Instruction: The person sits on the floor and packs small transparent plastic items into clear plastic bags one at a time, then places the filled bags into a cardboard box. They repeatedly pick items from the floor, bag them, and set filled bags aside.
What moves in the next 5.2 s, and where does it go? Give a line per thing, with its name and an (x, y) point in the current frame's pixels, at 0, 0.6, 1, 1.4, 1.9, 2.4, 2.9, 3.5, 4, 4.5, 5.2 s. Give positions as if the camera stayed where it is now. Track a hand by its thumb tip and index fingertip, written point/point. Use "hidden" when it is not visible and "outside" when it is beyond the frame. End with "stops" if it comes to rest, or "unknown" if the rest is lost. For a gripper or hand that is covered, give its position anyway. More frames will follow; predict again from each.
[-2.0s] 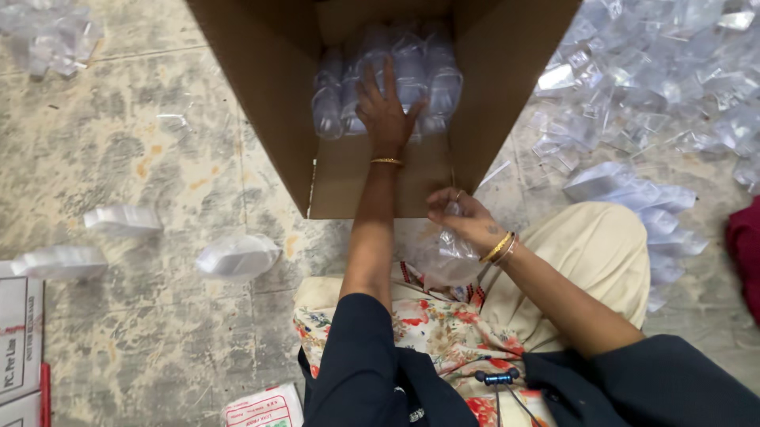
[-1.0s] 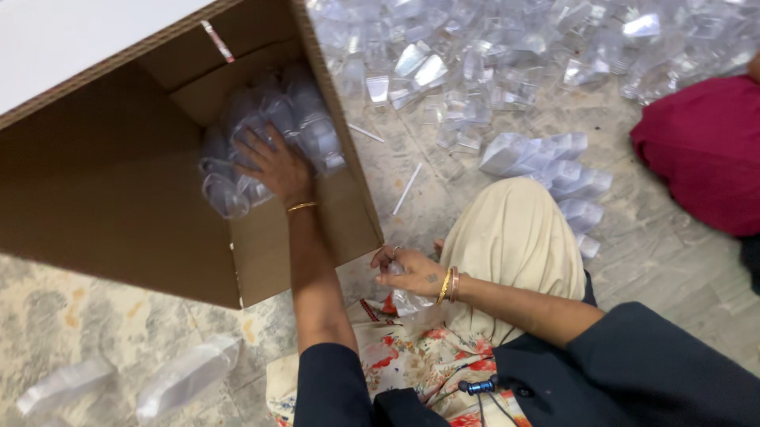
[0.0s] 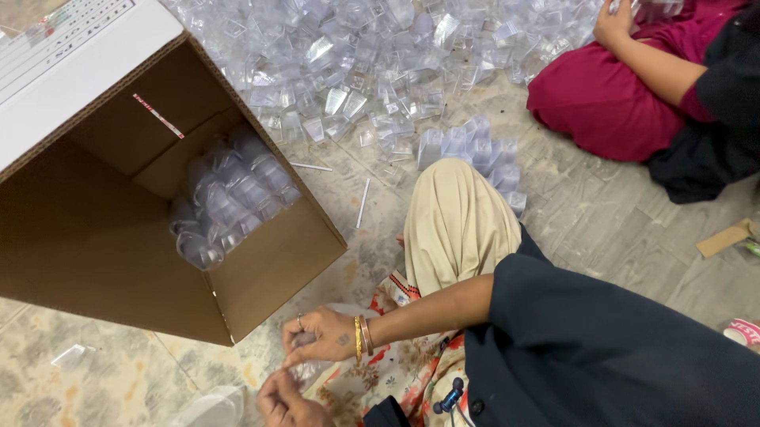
clear plastic bag: (306, 362) (308, 408) (302, 410) (298, 417) (344, 364) (352, 331) (326, 393) outside outside outside outside
left hand: (281, 377)/(287, 377) (285, 417)/(292, 413) (269, 417)/(275, 416) outside outside outside outside outside outside outside outside
right hand: (292, 363)/(297, 354) (288, 396)/(290, 390) (280, 386)/(275, 373) (272, 378)/(282, 379) (281, 331)/(311, 339) (295, 297)/(329, 306) (261, 360)/(297, 373) outside/(321, 418) (253, 409)/(246, 407) outside outside

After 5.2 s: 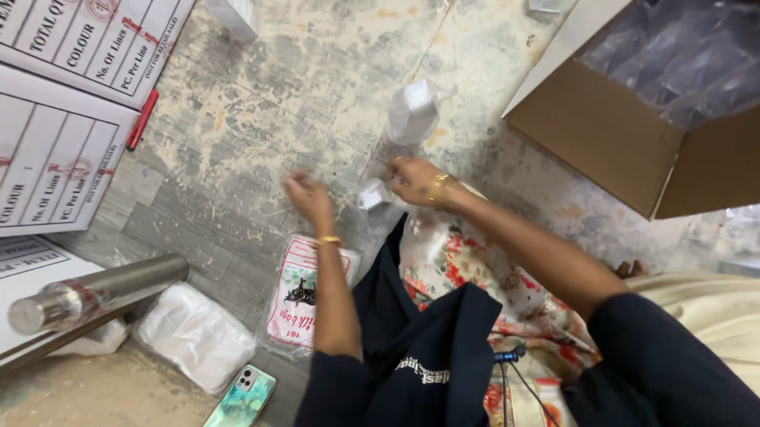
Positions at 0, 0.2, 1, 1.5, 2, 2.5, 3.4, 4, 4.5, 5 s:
stack of clear plastic cups: (233, 15) (233, 15) (270, 34) (338, 118) (365, 186) (384, 232) (374, 220) stops
clear plastic bag: (425, 241) (445, 218) (504, 206) (535, 234) (565, 267) (534, 282) (524, 283) (514, 273) (495, 272) (422, 286)
left hand: (314, 171)/(302, 165) (255, 69)/(217, 60) (279, 28)/(250, 6) (356, 127)/(319, 95) (376, 207)/(346, 171) (398, 239)/(370, 203) (496, 254)/(486, 254) (505, 259)/(495, 256) (506, 268)/(493, 255) (352, 311)/(377, 287)
right hand: (398, 185)/(392, 174) (464, 194)/(451, 175) (521, 216)/(519, 183) (533, 204)/(531, 196) (531, 218)/(539, 203) (515, 237)/(520, 220) (519, 248)/(555, 229) (515, 244)/(543, 229) (509, 232)/(502, 244) (459, 275)/(474, 267)

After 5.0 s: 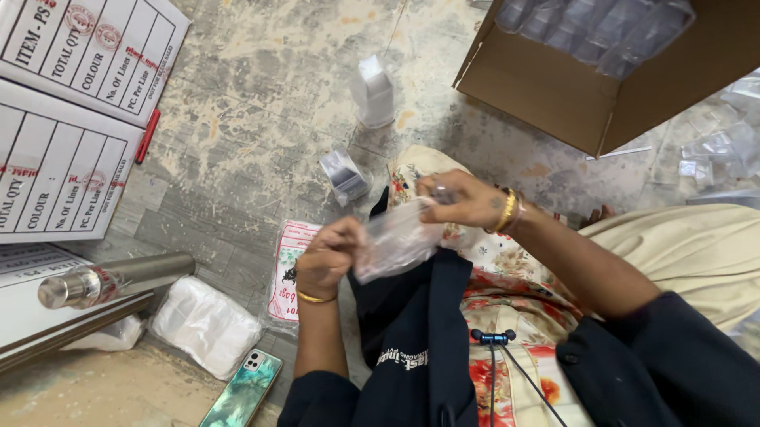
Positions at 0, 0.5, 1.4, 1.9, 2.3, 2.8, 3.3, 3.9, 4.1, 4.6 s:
stack of clear plastic cups: (351, 187) (351, 187) (437, 130) (516, 11) (507, 15) (507, 15) (507, 15) hidden hidden hidden
stack of clear plastic cups: (340, 172) (340, 172) (444, 84) outside outside outside outside hidden hidden hidden
bagged stack of clear cups: (373, 91) (373, 91) (373, 91) (373, 91) (373, 91) (367, 92) (405, 98) outside outside outside
clear plastic bag: (397, 240) (347, 179) (437, 99) outside (509, 3) (509, 3) (509, 3) hidden hidden hidden
left hand: (332, 261)/(353, 239) (323, 175)/(317, 168) (453, 156)/(434, 119) outside (490, 39)/(481, 4) (389, 92)/(349, 67) (417, 118)/(391, 86) outside (516, 55)/(512, 44) (535, 223)/(528, 191)
right hand: (422, 218)/(437, 211) (368, 159)/(365, 151) (491, 218)/(494, 222) (481, 213)/(482, 213) (481, 215)/(482, 212) (485, 209)/(487, 211) (486, 208)/(488, 210) (488, 205)/(489, 206) (486, 204)/(489, 205) (542, 196)/(529, 187)

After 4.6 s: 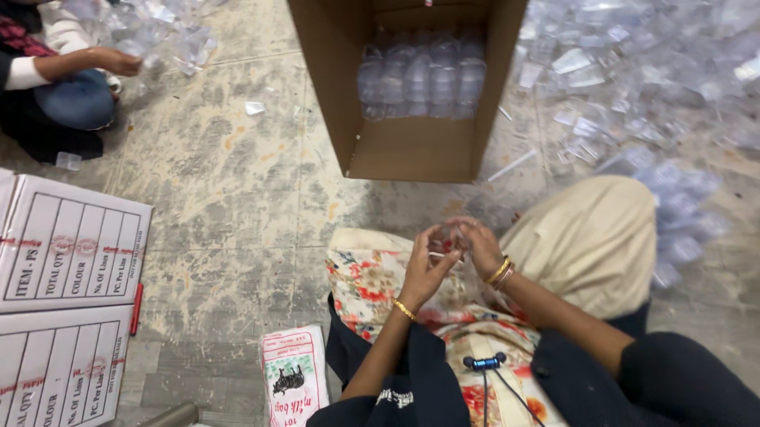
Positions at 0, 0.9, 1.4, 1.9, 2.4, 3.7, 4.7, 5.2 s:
clear plastic bag: (451, 247) (606, 295) (627, 282) (643, 272) (658, 282) (675, 268) (689, 261) (674, 277)
stack of clear plastic cups: hidden (650, 244) (610, 241) (628, 178) (647, 207) (636, 218) stops
cluster of clear cup stacks: (671, 208) (671, 208) (647, 203) (674, 164) (672, 158) stops
left hand: (455, 253)/(441, 229) (604, 271)/(603, 250) (619, 262)/(581, 206) (652, 198)/(604, 156) (658, 233)/(652, 194) (696, 238)/(686, 241) (695, 243)/(690, 233) (663, 243)/(654, 241)
right hand: (460, 227)/(448, 224) (626, 271)/(640, 271) (607, 293)/(670, 285) (637, 206)/(713, 186) (702, 251)/(709, 248) (696, 245)/(693, 255) (701, 241)/(696, 251) (710, 234)/(688, 247)

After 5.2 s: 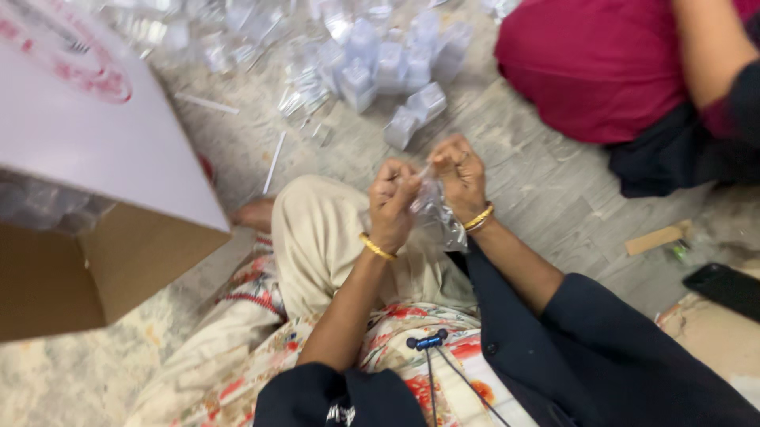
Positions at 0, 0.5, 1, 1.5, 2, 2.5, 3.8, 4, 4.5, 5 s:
clear plastic bag: (437, 211) (430, 218) (417, 201) (401, 146) (398, 155) (401, 148) (411, 162) (411, 162) hidden hidden
left hand: (417, 178)/(412, 178) (409, 178)/(407, 185) (400, 173)/(393, 162) (386, 116)/(388, 115) (388, 123)/(384, 126) (378, 133)/(375, 123) (214, 342)/(186, 340) (251, 418)/(222, 419) outside outside
right hand: (437, 155)/(435, 169) (426, 162)/(427, 174) (439, 165)/(449, 169) (417, 121)/(421, 133) (418, 121)/(417, 132) (429, 147)/(437, 139) (335, 269)/(315, 239) (345, 263)/(325, 234) (348, 247)/(330, 217) (351, 240)/(336, 210)

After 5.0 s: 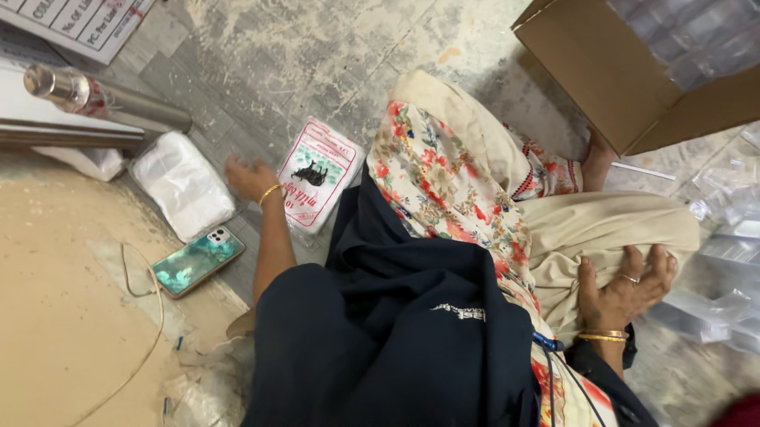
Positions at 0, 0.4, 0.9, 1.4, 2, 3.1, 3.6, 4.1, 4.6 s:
red-printed milk bags packet: (317, 174) (315, 169) (323, 155) (313, 136) (313, 132) (309, 122) stops
folded bunch of clear plastic bags: hidden hidden hidden (254, 130) (234, 143) (222, 142) (457, 94) (650, 223) (698, 304)
left hand: (253, 156)/(230, 150) (262, 185)/(264, 184) (286, 169)/(284, 163) (267, 137)/(256, 130) (241, 133)/(215, 130) (226, 134)/(229, 149) (407, 121)/(416, 117) (639, 224)/(649, 203) (756, 357)/(743, 354)
right hand: (582, 260)/(627, 249) (585, 259)/(627, 247) (585, 261)/(626, 252) (585, 261)/(625, 252) (582, 259)/(624, 250) (585, 261)/(623, 255) (589, 231)/(601, 186) (653, 248)/(661, 242) outside/(740, 317)

